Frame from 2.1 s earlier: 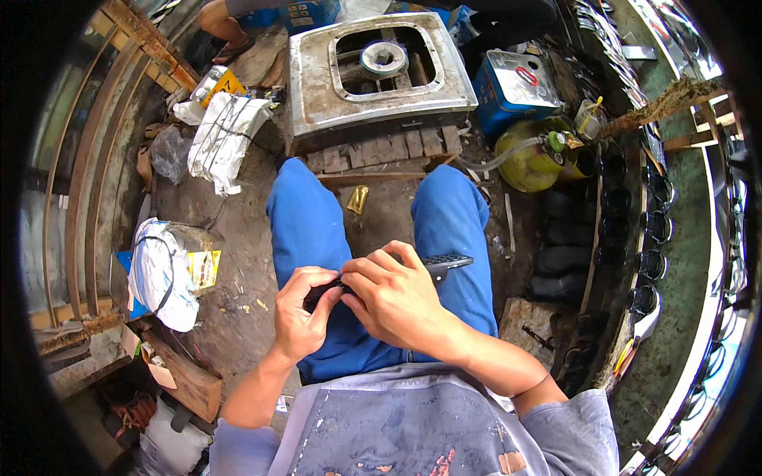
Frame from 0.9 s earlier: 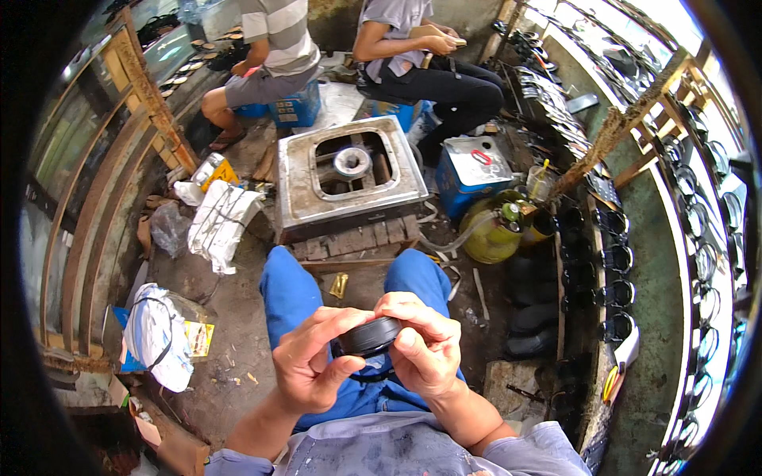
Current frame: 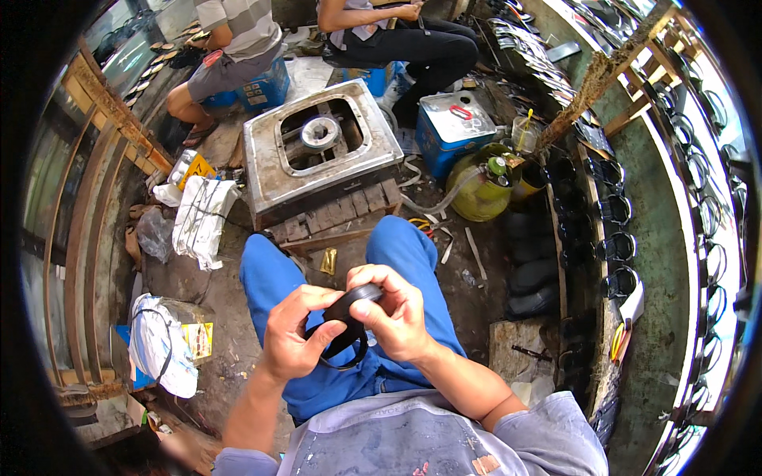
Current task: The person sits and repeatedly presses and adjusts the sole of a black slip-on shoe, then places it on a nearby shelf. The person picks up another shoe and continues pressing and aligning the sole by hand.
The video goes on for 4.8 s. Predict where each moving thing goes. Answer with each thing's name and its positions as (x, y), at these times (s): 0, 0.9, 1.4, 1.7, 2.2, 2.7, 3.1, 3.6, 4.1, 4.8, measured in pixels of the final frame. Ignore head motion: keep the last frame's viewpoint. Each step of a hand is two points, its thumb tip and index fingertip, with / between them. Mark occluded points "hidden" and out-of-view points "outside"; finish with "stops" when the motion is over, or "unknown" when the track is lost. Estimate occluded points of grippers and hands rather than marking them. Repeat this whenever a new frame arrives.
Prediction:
black studded slip-on sandal: (348, 314) (382, 314) (367, 332) (360, 331) (348, 330) (328, 330) (326, 333) (321, 331) (355, 318) (292, 330)
left hand: (348, 324)/(338, 303) (376, 329)/(372, 314) (364, 329)/(357, 326) (354, 340)/(346, 329) (323, 347)/(315, 335) (306, 340)/(304, 331) (304, 343)/(303, 334) (298, 347)/(293, 341) (363, 313)/(338, 296) (302, 325)/(267, 289)
right hand: (355, 307)/(354, 283) (401, 307)/(399, 295) (375, 324)/(368, 318) (380, 324)/(371, 316) (377, 320)/(369, 312) (327, 336)/(321, 323) (329, 335)/(321, 323) (311, 335)/(307, 327) (367, 300)/(361, 288) (300, 319)/(290, 308)

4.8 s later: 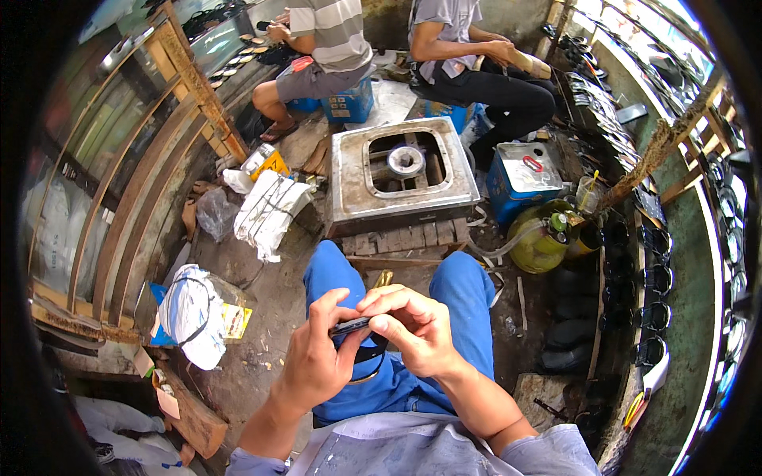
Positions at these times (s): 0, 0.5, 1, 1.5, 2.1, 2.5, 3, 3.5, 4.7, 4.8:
black studded slip-on sandal: (360, 333) (370, 334) (389, 326) (384, 315) (409, 324) (426, 338) (424, 335) (423, 333) (460, 238) (460, 240)
left hand: (366, 331)/(346, 292) (378, 330)/(362, 290) (397, 334)/(372, 284) (329, 333)/(310, 313) (356, 338)/(337, 320) (393, 345)/(375, 331) (391, 343)/(376, 326) (378, 345)/(378, 334) (450, 269)/(444, 281) (451, 270)/(444, 283)
right hand: (372, 325)/(365, 314) (372, 328)/(367, 316) (400, 316)/(398, 305) (449, 295)/(444, 280) (461, 316)/(458, 300) (466, 333)/(464, 324) (460, 333)/(461, 320) (467, 318)/(465, 309) (459, 266)/(452, 266) (460, 266)/(453, 266)

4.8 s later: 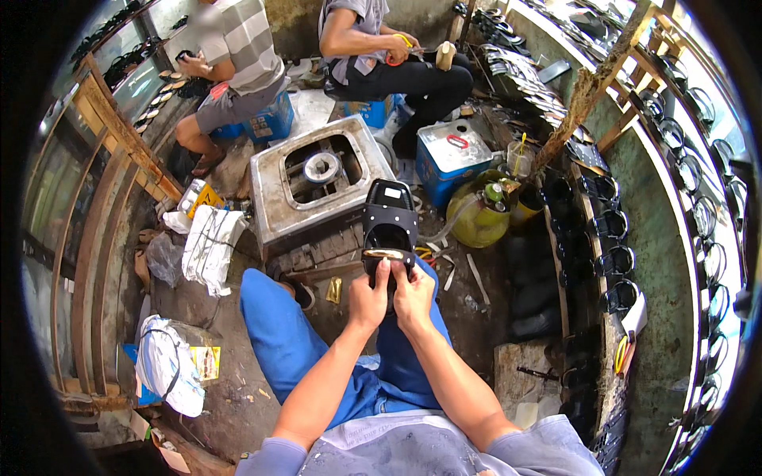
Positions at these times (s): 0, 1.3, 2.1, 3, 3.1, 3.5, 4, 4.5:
black studded slip-on sandal: (388, 233) (345, 302) (349, 348) (345, 349) (343, 349) (348, 350) (357, 355) (412, 315)
left hand: (385, 265)/(385, 279) (341, 344)/(315, 320) (342, 351)/(338, 342) (320, 324)/(319, 333) (312, 319)/(314, 329) (320, 318)/(324, 323) (330, 313)/(333, 326) (399, 344)/(425, 351)
right hand: (393, 259)/(386, 260) (353, 319)/(358, 307) (352, 339)/(356, 331) (337, 319)/(339, 314) (334, 316)/(338, 315) (341, 303)/(342, 304) (364, 293)/(359, 299) (429, 222)/(417, 247)

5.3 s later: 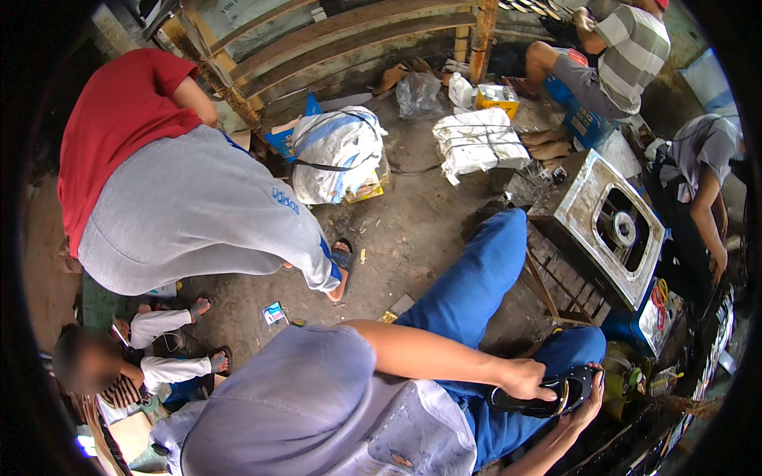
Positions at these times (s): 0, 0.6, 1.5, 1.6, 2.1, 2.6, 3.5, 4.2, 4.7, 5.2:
black studded slip-on sandal: (549, 394) (549, 389) (540, 386) (541, 386) (547, 389) (567, 396) (528, 345) (565, 357) (523, 355) (521, 361)
left hand: (551, 401)/(524, 388) (518, 384)/(518, 382) (509, 367)/(518, 360) (506, 371)/(523, 360) (503, 381)/(527, 359) (506, 387)/(535, 361) (521, 342)/(529, 316) (502, 322)/(518, 309) (494, 332)/(505, 319) (505, 342)/(512, 333)
right hand: (601, 374)/(594, 364) (608, 384)/(607, 367) (589, 401)/(590, 390) (593, 400)/(592, 386) (602, 404)/(603, 387) (601, 418)/(609, 405) (548, 353)/(560, 324) (624, 399)/(631, 375) (564, 377)/(564, 365) (532, 373)/(542, 364)

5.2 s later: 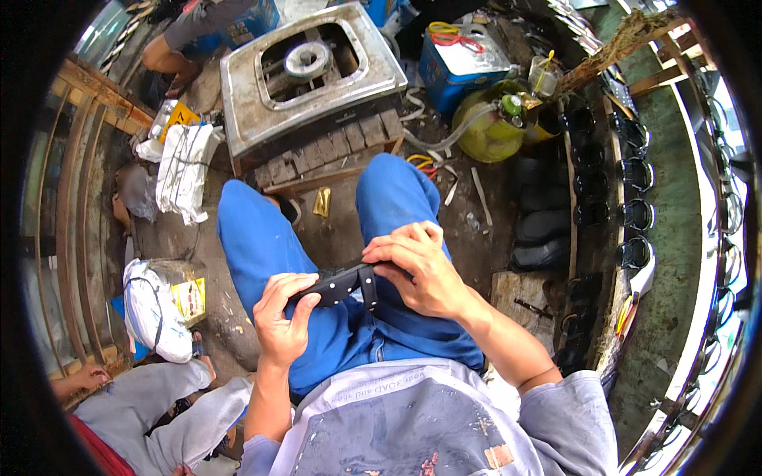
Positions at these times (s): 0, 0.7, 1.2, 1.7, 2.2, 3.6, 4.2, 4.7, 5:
black studded slip-on sandal: (351, 283) (344, 283) (328, 288) (328, 285) (217, 332) (316, 268) (322, 267) (341, 276) (319, 258)
left hand: (318, 293)/(312, 282) (304, 307)/(295, 295) (297, 316)/(286, 300) (276, 311)/(275, 303) (205, 353)/(193, 320) (259, 322)/(238, 302) (273, 315)/(245, 293) (308, 302)/(305, 280) (273, 266)/(268, 246)
right hand: (378, 273)/(371, 260) (322, 308)/(314, 288) (324, 308)/(318, 270) (301, 314)/(294, 300) (258, 316)/(233, 297) (431, 206)/(412, 187) (432, 194)/(412, 186) (412, 228)/(399, 221) (374, 215)/(367, 209)

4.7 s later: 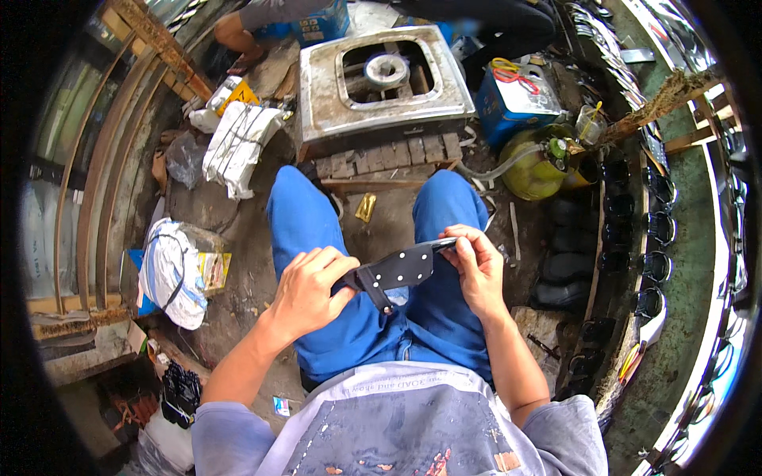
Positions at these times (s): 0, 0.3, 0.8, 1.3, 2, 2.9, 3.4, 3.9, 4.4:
black studded slip-on sandal: (387, 273) (370, 252) (396, 59) (401, 264) (395, 286) (397, 296) (395, 294) (397, 298) (381, 295)
left hand: (349, 291)/(352, 269) (324, 249)/(322, 231) (287, 241)/(299, 232) (361, 291)/(359, 270) (355, 293)/(363, 278) (358, 310)/(358, 296) (356, 306)/(367, 292) (364, 309)/(369, 297) (345, 309)/(330, 280)
right hand: (461, 241)/(449, 233) (429, 222)/(422, 217) (441, 69)/(440, 76) (453, 241)/(457, 231) (437, 277)/(440, 262) (429, 284)/(431, 267) (426, 288)/(427, 271) stops

